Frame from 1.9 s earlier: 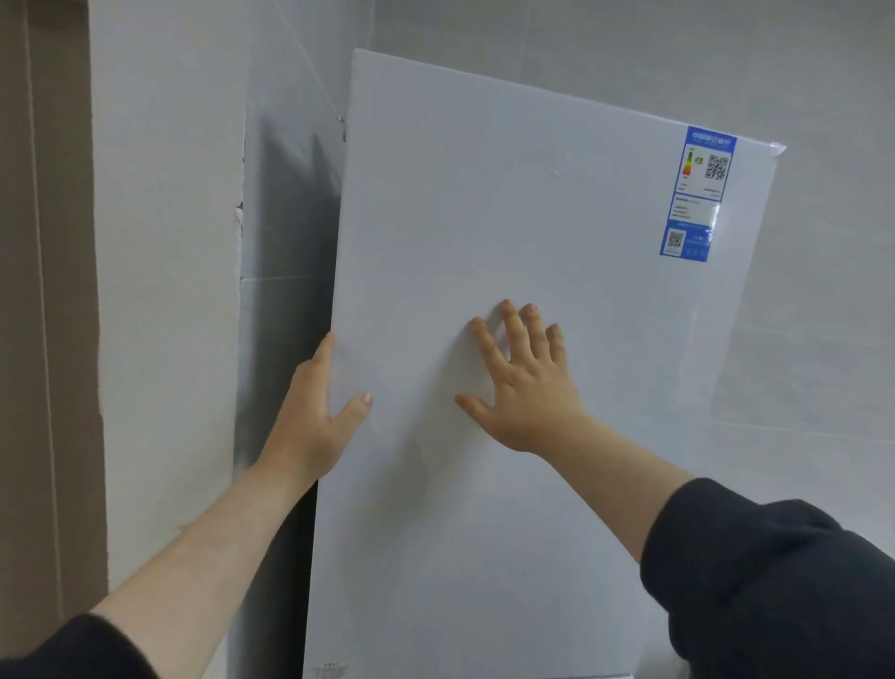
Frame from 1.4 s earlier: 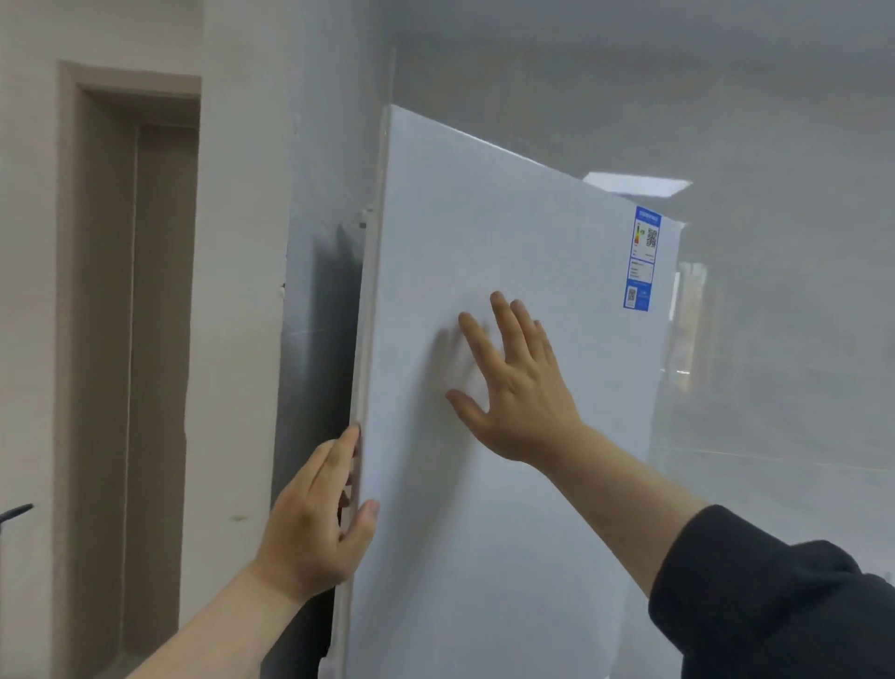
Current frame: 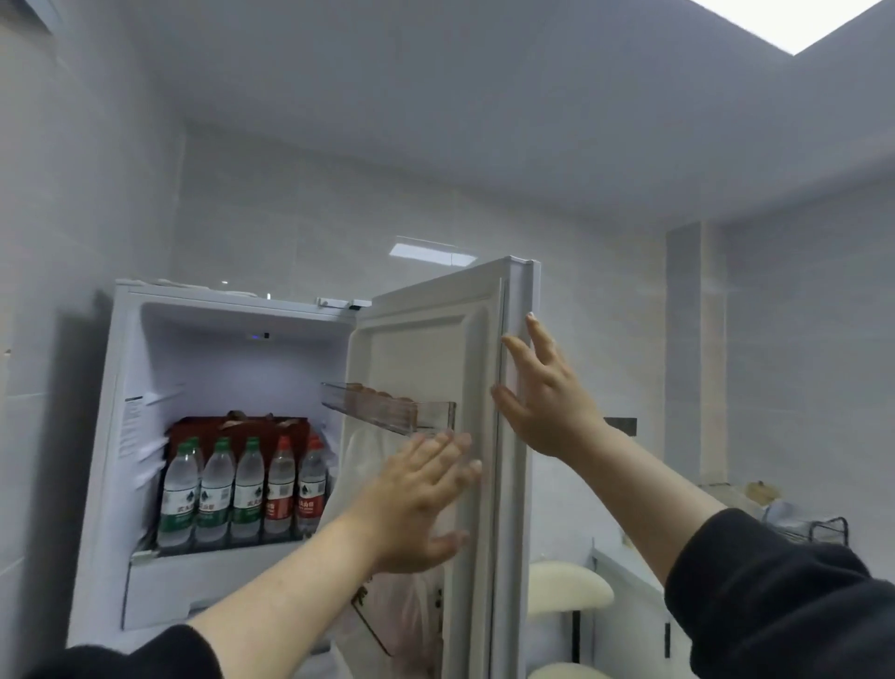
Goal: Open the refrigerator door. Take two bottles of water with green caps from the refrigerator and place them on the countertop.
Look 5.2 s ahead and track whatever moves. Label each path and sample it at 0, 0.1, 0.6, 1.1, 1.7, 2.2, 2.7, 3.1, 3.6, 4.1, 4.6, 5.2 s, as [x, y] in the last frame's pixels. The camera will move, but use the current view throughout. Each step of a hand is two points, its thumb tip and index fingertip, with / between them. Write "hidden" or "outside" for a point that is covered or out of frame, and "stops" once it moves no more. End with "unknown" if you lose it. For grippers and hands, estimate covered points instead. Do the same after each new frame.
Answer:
green-capped water bottle: [178, 498] [178, 498] [178, 498] [178, 498] [178, 498] [175, 496] [169, 472] [209, 415] [335, 394] [741, 472] outside outside
green-capped water bottle: [214, 497] [214, 497] [214, 497] [214, 497] [214, 497] [210, 494] [208, 441] [256, 416] [371, 411] outside outside outside
left hand: [470, 527]/[480, 451] [423, 471]/[412, 395] [113, 372]/[86, 306] [126, 401]/[118, 363] [188, 461]/[172, 443] [192, 473]/[183, 463] [186, 460]/[169, 432] [221, 406]/[213, 378] [337, 384]/[357, 344] [808, 466]/[771, 358] outside outside
right hand: [495, 385]/[507, 333] [475, 381]/[490, 324] [287, 384]/[310, 332] [203, 407]/[235, 374] [203, 466]/[235, 444] [206, 477]/[220, 458] [203, 426]/[214, 397] [252, 391]/[261, 373] [357, 360]/[401, 330] outside outside outside

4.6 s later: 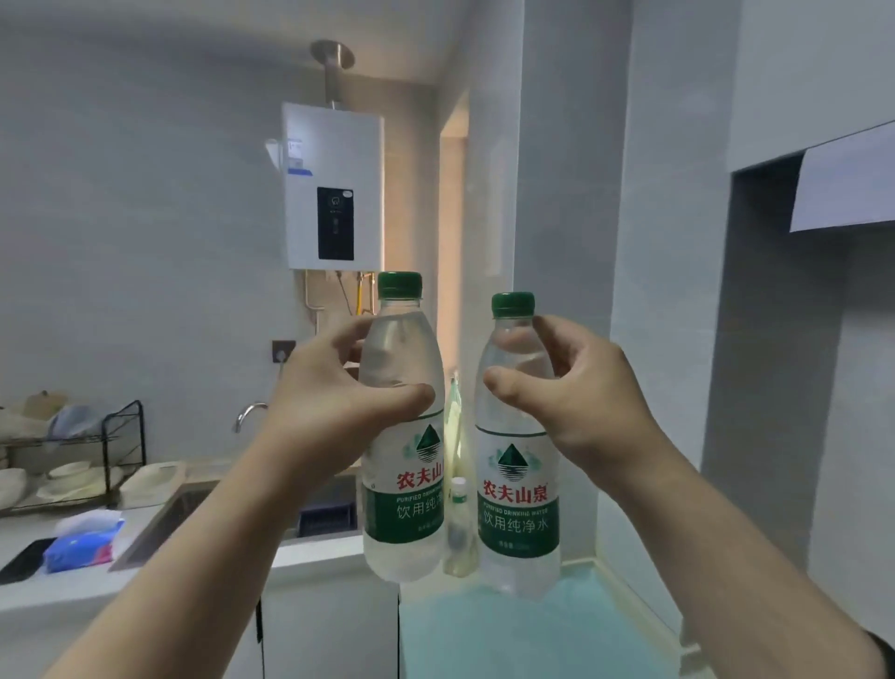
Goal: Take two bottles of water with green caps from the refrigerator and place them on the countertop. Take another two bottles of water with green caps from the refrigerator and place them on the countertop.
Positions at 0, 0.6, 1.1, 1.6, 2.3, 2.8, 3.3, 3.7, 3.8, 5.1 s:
green-capped water bottle: [403, 431] [442, 517] [446, 564] [449, 575] stops
green-capped water bottle: [516, 447] [491, 519] [480, 560] [475, 576] stops
left hand: [429, 401]/[407, 322] [458, 510]/[457, 483] [457, 560]/[450, 536] [455, 544]/[436, 505] [295, 459]/[250, 423] unknown
right hand: [480, 370]/[496, 325] [476, 505]/[491, 481] [469, 553]/[479, 529] [474, 533]/[485, 511] [353, 456]/[359, 413] outside unknown

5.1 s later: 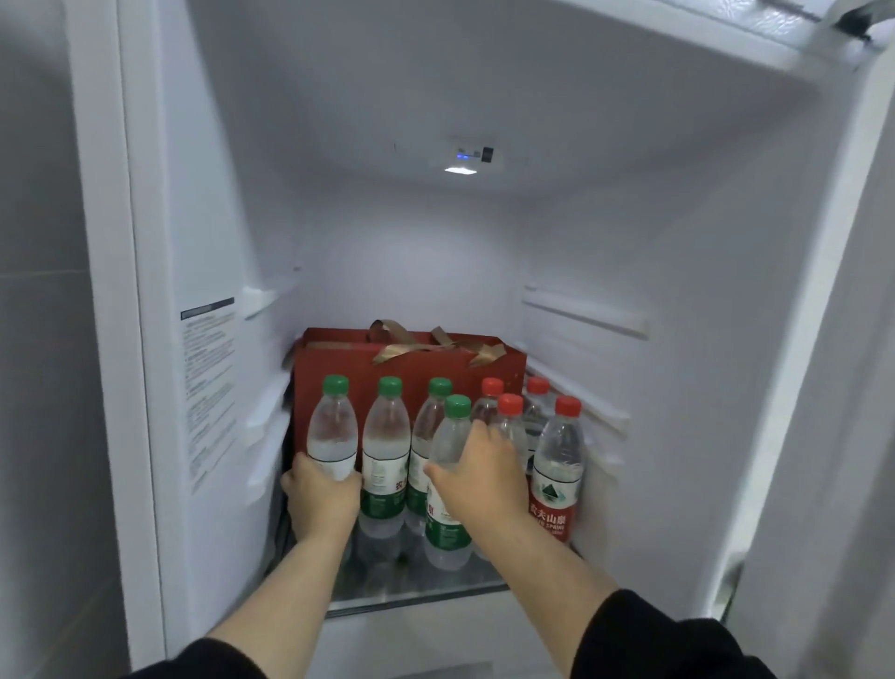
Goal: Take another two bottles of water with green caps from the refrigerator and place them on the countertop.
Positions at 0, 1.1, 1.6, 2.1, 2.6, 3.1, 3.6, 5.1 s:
green-capped water bottle: [331, 455] [472, 526] hidden hidden hidden hidden hidden hidden
green-capped water bottle: [450, 484] [696, 643] hidden hidden hidden hidden hidden hidden
left hand: [361, 476]/[328, 463] [525, 593]/[476, 515] unknown
right hand: [424, 456]/[466, 429] [662, 599]/[744, 529] unknown

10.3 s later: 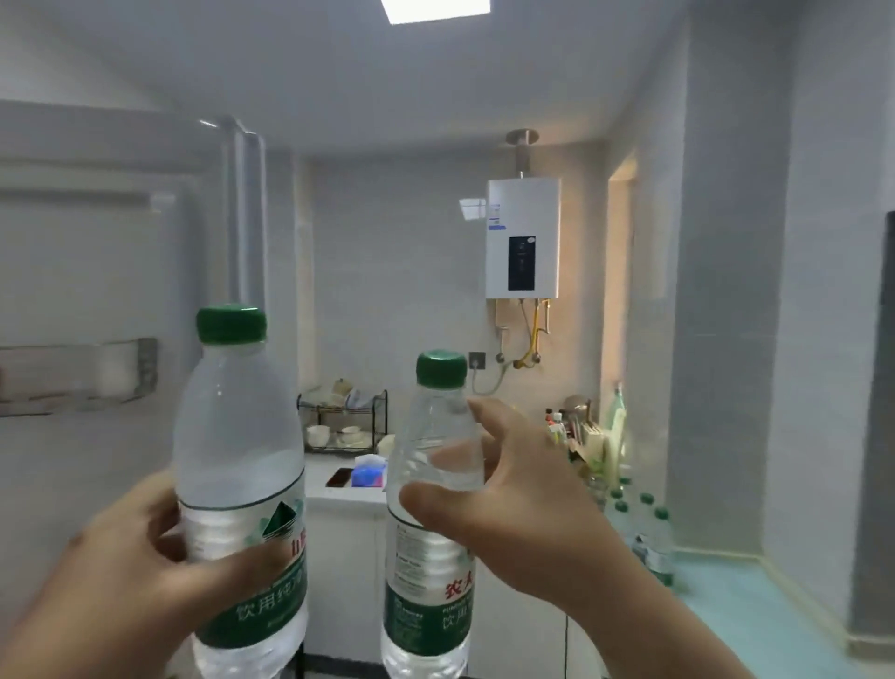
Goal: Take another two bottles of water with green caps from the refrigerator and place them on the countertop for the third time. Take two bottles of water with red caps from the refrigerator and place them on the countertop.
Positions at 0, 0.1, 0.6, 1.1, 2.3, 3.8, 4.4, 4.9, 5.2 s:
green-capped water bottle: [240, 497] [370, 484] [638, 453] [632, 448] [636, 559] hidden hidden hidden hidden
green-capped water bottle: [432, 521] [541, 516] [787, 495] [700, 470] [683, 566] hidden hidden hidden hidden
left hand: [283, 627]/[257, 493] [416, 591]/[377, 466] [671, 493]/[642, 439] [651, 466]/[637, 445] [656, 575]/[636, 551] [573, 544]/[332, 350] unknown
right hand: [406, 498]/[421, 432] [526, 497]/[522, 421] [771, 475]/[769, 417] [685, 460]/[697, 438] [671, 564]/[680, 542] [482, 480]/[418, 373] unknown

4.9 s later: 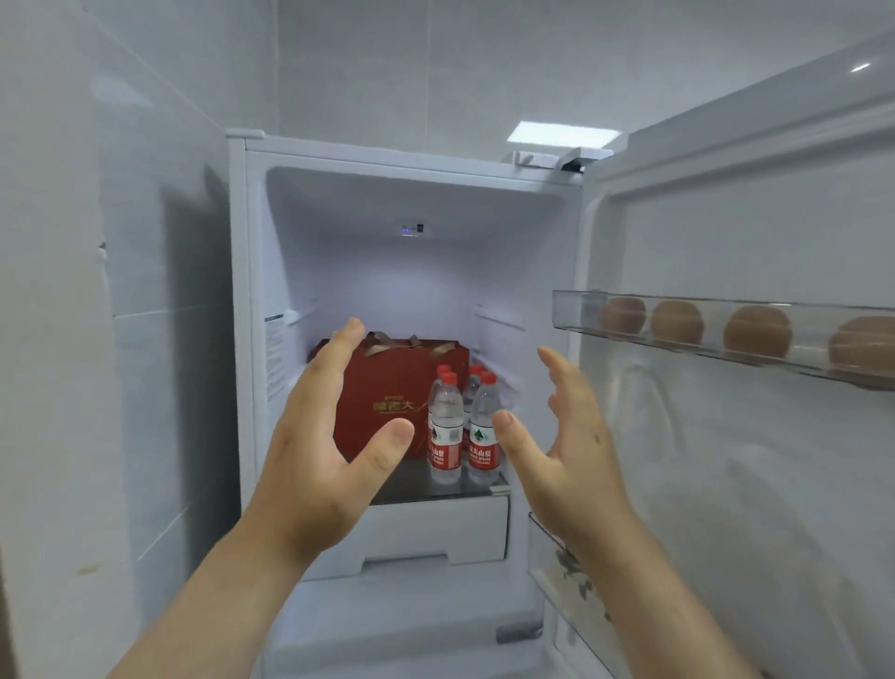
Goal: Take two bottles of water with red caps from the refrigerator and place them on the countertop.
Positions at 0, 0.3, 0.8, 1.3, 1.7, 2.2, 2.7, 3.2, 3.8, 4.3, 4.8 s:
red-capped water bottle: [446, 431] [446, 431] [446, 431] [435, 423] [412, 400] [467, 370] [700, 461] hidden hidden hidden hidden
red-capped water bottle: [484, 431] [484, 431] [484, 431] [483, 430] [475, 424] [530, 405] outside hidden hidden hidden hidden
left hand: [402, 424]/[366, 321] [417, 373]/[396, 316] [450, 399]/[435, 379] [444, 411]/[431, 412] [427, 396]/[404, 383] [484, 377]/[467, 334] [725, 501]/[735, 374] unknown
right hand: [492, 412]/[531, 347] [456, 371]/[477, 333] [472, 379]/[487, 377] [459, 409]/[475, 389] [457, 394]/[465, 388] [486, 372]/[519, 323] outside unknown

